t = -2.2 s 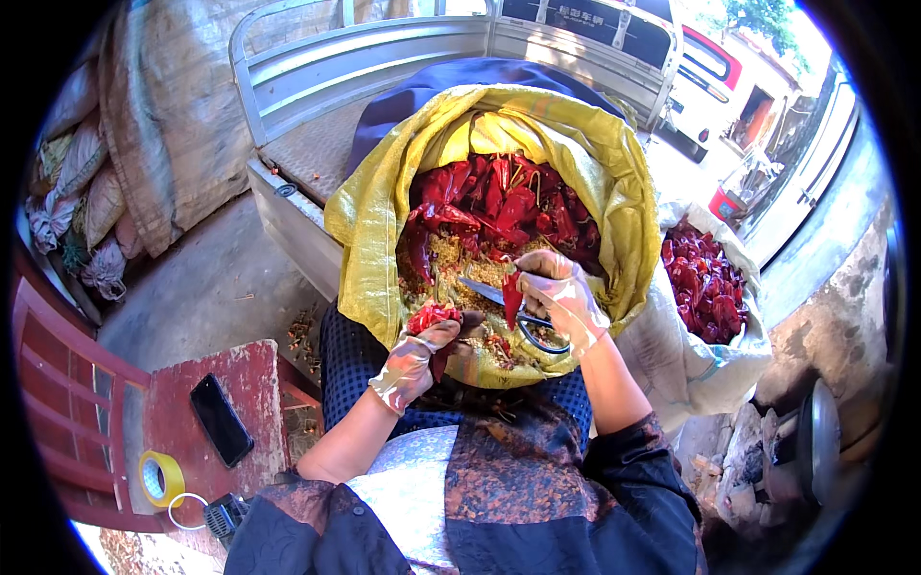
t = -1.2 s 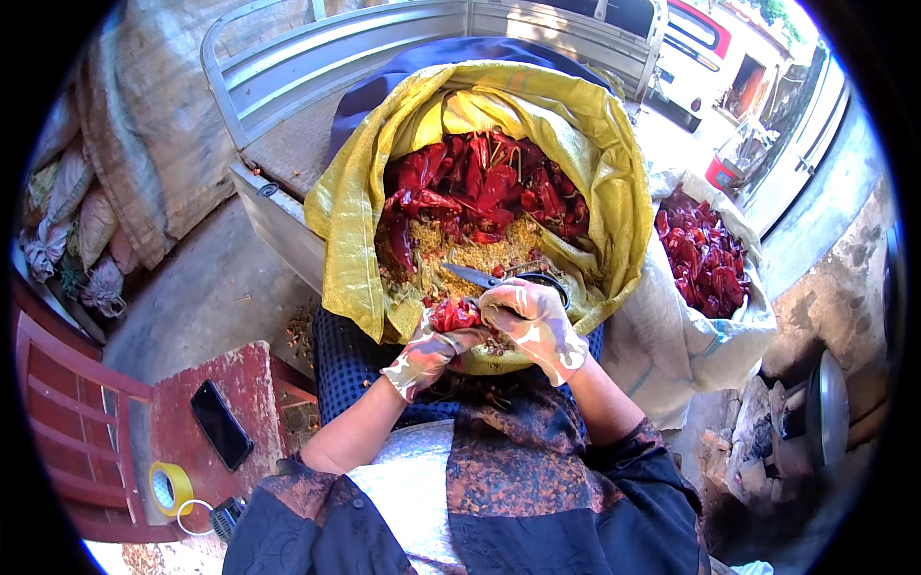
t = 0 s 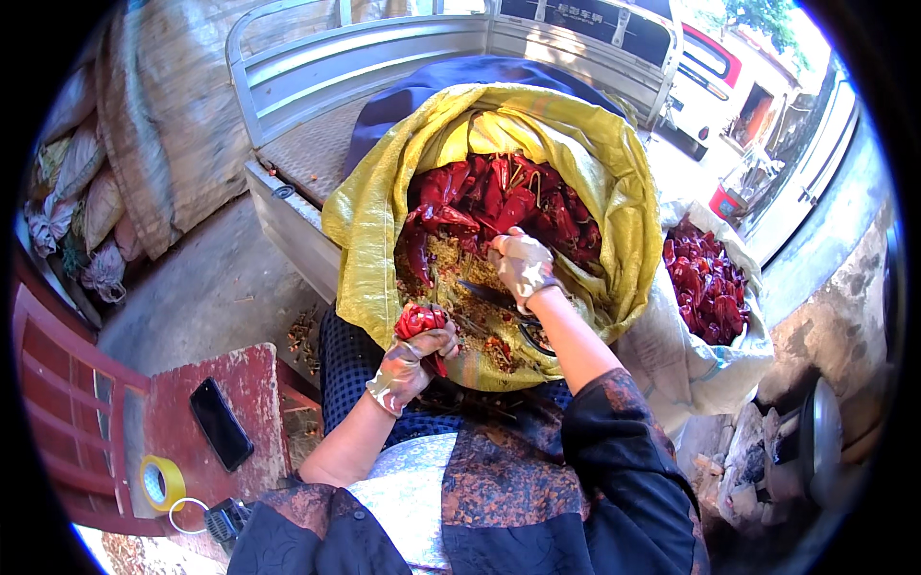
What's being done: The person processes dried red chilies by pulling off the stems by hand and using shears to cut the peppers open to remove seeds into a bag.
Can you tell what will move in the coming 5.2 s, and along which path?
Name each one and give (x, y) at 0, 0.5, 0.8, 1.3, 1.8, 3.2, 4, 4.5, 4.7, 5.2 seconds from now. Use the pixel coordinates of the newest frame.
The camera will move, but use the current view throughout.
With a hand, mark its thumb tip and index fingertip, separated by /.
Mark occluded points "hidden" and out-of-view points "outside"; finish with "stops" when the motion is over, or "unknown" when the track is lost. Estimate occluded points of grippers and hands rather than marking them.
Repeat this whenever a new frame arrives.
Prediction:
bunch of dried red chilies: (422, 325) (434, 317) (452, 314) (447, 320) (439, 327) (447, 313) (699, 237) hidden hidden hidden
bunch of dried red chilies: hidden hidden hidden hidden hidden hidden hidden hidden (479, 227) (481, 333)
left hand: (441, 338)/(438, 320) (456, 326)/(461, 317) (473, 340)/(480, 323) (464, 334)/(472, 323) (451, 334)/(451, 343) (446, 303)/(476, 303) (490, 280)/(533, 287) (453, 295)/(492, 297) (452, 304)/(477, 294) (484, 354)/(484, 303)
right hand: (502, 236)/(497, 232) (509, 316)/(507, 301) (491, 320)/(492, 317) (483, 338)/(488, 342) (500, 380)/(500, 376) (452, 343)/(482, 290) (697, 240)/(718, 237) (520, 252)/(532, 228) (513, 251)/(524, 233) (491, 340)/(493, 314)

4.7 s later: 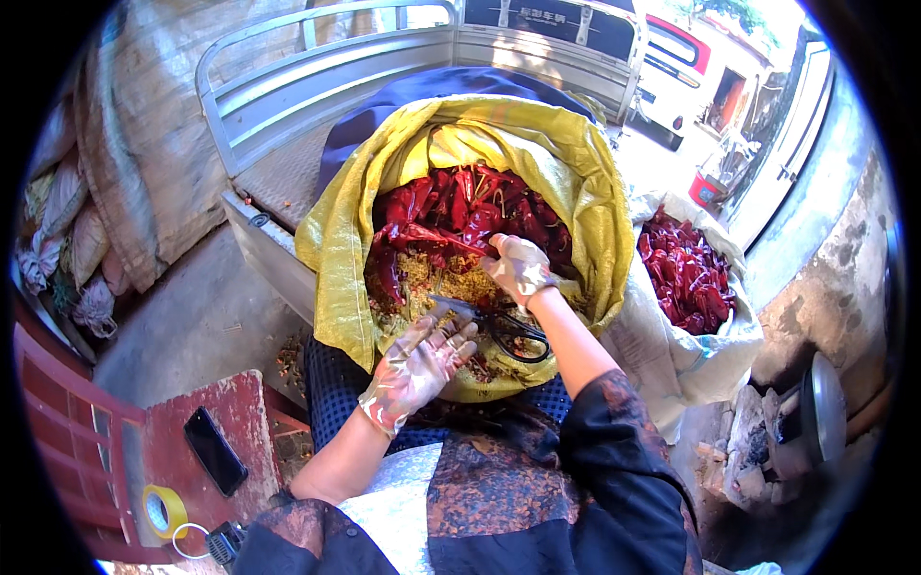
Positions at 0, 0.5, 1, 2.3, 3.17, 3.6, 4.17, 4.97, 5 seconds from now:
bunch of dried red chilies: (449, 240) (455, 346) (444, 342) (426, 346) (440, 358) (448, 360) (445, 360) (399, 346) (399, 346)
left hand: (422, 320)/(448, 308) (460, 366)/(456, 316) (459, 358)/(470, 335) (427, 360)/(434, 352) (456, 371)/(452, 345) (464, 378)/(468, 352) (458, 376)/(460, 357) (420, 355)/(423, 349) (419, 353)/(422, 348)
right hand: (485, 261)/(494, 242) (464, 352)/(464, 327) (457, 347)/(457, 329) (510, 269)/(504, 250) (468, 349)/(470, 347) (481, 349)/(471, 346) (489, 338)/(485, 338) (451, 265)/(458, 258) (455, 266)/(459, 262)

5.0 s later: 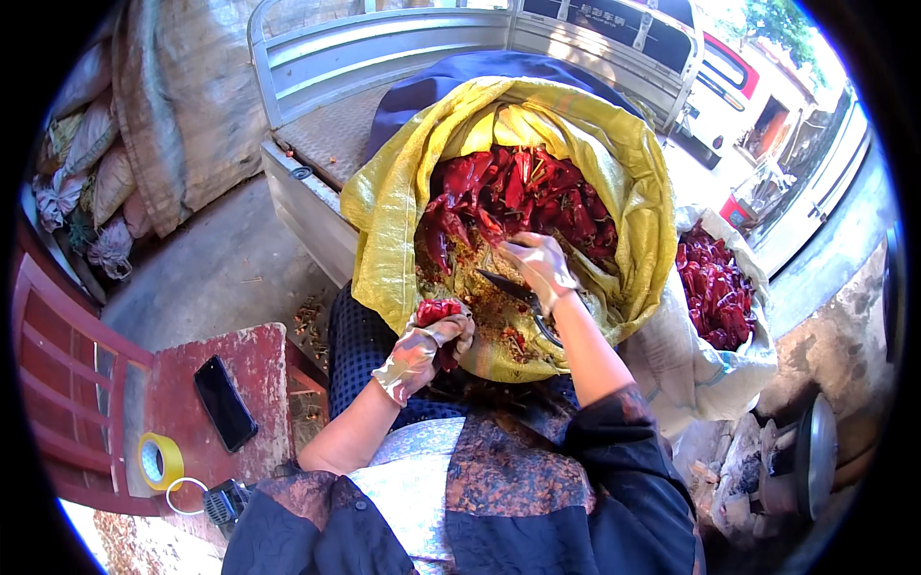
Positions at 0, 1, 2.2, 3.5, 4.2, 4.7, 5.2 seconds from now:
black-handled metal shears: (524, 296) (524, 296) (541, 300) (566, 358) (546, 387) (524, 386) (553, 358)
bunch of dried red chilies: (439, 316) (466, 306) (478, 323) (472, 319) (468, 317) (468, 308) (456, 316)
left hand: (459, 325)/(461, 321) (477, 309)/(486, 298) (487, 332)/(481, 312) (484, 333)/(488, 312) (476, 333)/(479, 305) (471, 316)/(485, 308) (461, 323)/(470, 321)
right hand: (499, 245)/(502, 242) (521, 303)/(520, 303) (558, 306)/(559, 289) (554, 395)/(591, 371) (539, 413)/(536, 406) (551, 394)/(493, 409) (538, 400)/(571, 362)

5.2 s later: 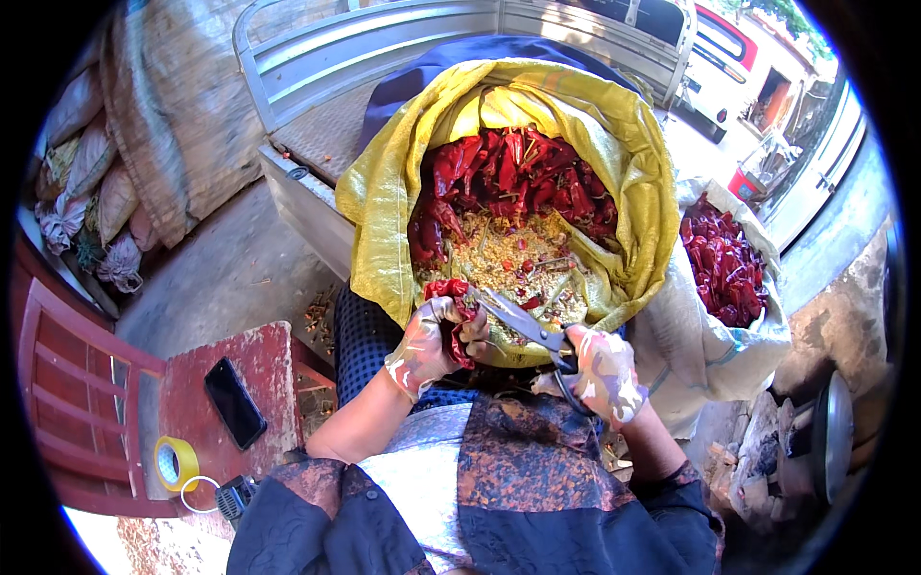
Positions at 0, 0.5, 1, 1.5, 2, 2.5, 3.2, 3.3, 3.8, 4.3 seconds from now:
black-handled metal shears: (551, 342) (537, 332) (544, 334) (546, 354) (536, 362) (593, 272) (572, 266) stops
bunch of dried red chilies: (452, 303) (456, 312) (464, 316) (465, 318) (458, 315) (438, 326) (436, 334) (434, 336) (434, 339) (448, 315)
left hand: (457, 310)/(466, 307) (463, 317)/(471, 323) (470, 325)/(476, 328) (461, 323)/(477, 330) (458, 324)/(465, 333) (440, 328)/(449, 327) (441, 344)/(477, 316) (439, 341)/(475, 316) (431, 324)/(445, 321) (441, 324)/(471, 309)
right hand: (541, 385)/(574, 345) (535, 383)/(563, 325) (546, 376)/(572, 332) (547, 358)/(552, 358) (556, 366)/(544, 404) (591, 299)/(615, 289) (547, 296)/(549, 292) (547, 294)/(550, 290) (549, 294)/(546, 289) (449, 348)/(463, 295)

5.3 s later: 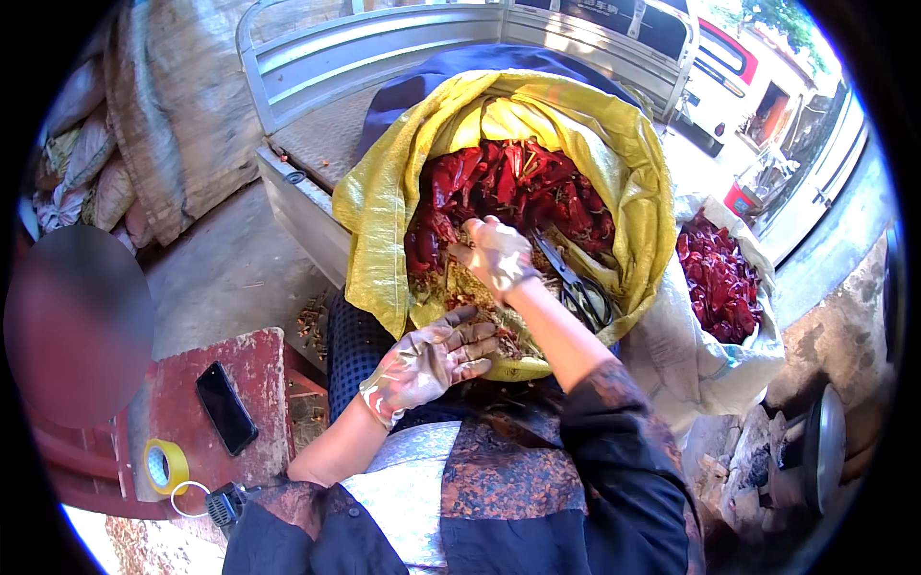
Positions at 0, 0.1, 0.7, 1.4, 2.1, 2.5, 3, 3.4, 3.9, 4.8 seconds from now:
bunch of dried red chilies: hidden (445, 235) (458, 296) (446, 329) (463, 326) (459, 328) (406, 317) (419, 320) (438, 316) (437, 329)
left hand: (446, 330)/(477, 312) (441, 326)/(472, 309) (453, 309)/(466, 294) (445, 319)/(466, 306) (469, 339)/(474, 333) (465, 332)/(472, 332) (417, 313)/(416, 318) (425, 307)/(430, 314) (440, 306)/(444, 299) (459, 340)/(467, 325)
right hand: (461, 247)/(481, 242) (447, 243)/(469, 237) (468, 338)/(476, 333) (467, 313)/(461, 298) (475, 308)/(471, 312) (486, 295)/(478, 306) (445, 274)/(460, 263) (492, 265)/(500, 262) (467, 367)/(480, 352) (464, 324)/(454, 315)

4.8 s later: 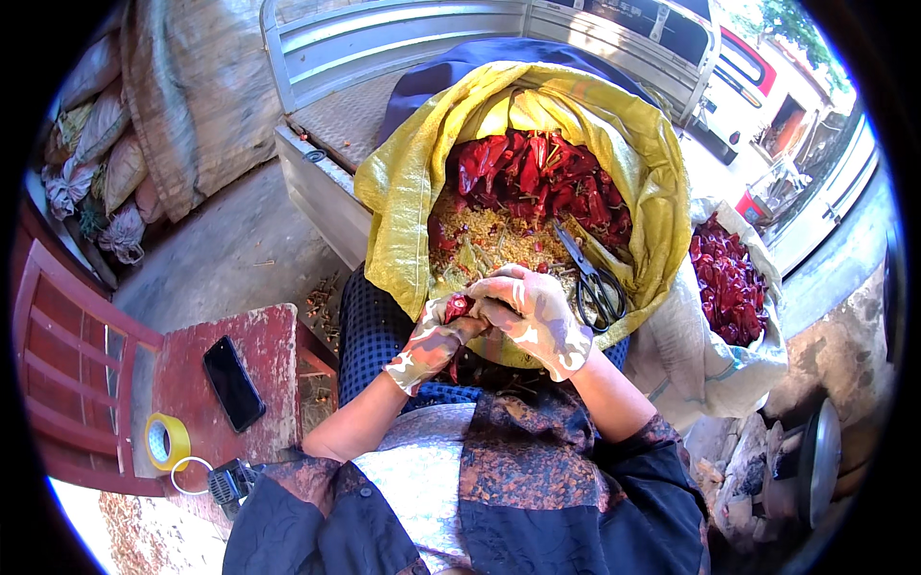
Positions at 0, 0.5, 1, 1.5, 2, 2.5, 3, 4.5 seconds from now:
bunch of dried red chilies: (458, 312) (462, 311) (463, 323) (459, 322) (469, 327) (478, 336) (478, 348) (448, 339)
left hand: (477, 325)/(486, 310) (484, 320)/(481, 309) (470, 301)/(487, 303) (478, 313)/(481, 311) (487, 323)/(482, 308) (483, 308)/(498, 314) (491, 337)/(495, 324) (455, 316)/(470, 321)
right hand: (485, 308)/(476, 298) (486, 286)/(479, 290) (482, 316)/(472, 302) (498, 299)/(488, 295) (493, 301)/(487, 300) (503, 317)/(496, 305) (503, 303)/(494, 306) (456, 242)/(465, 241)

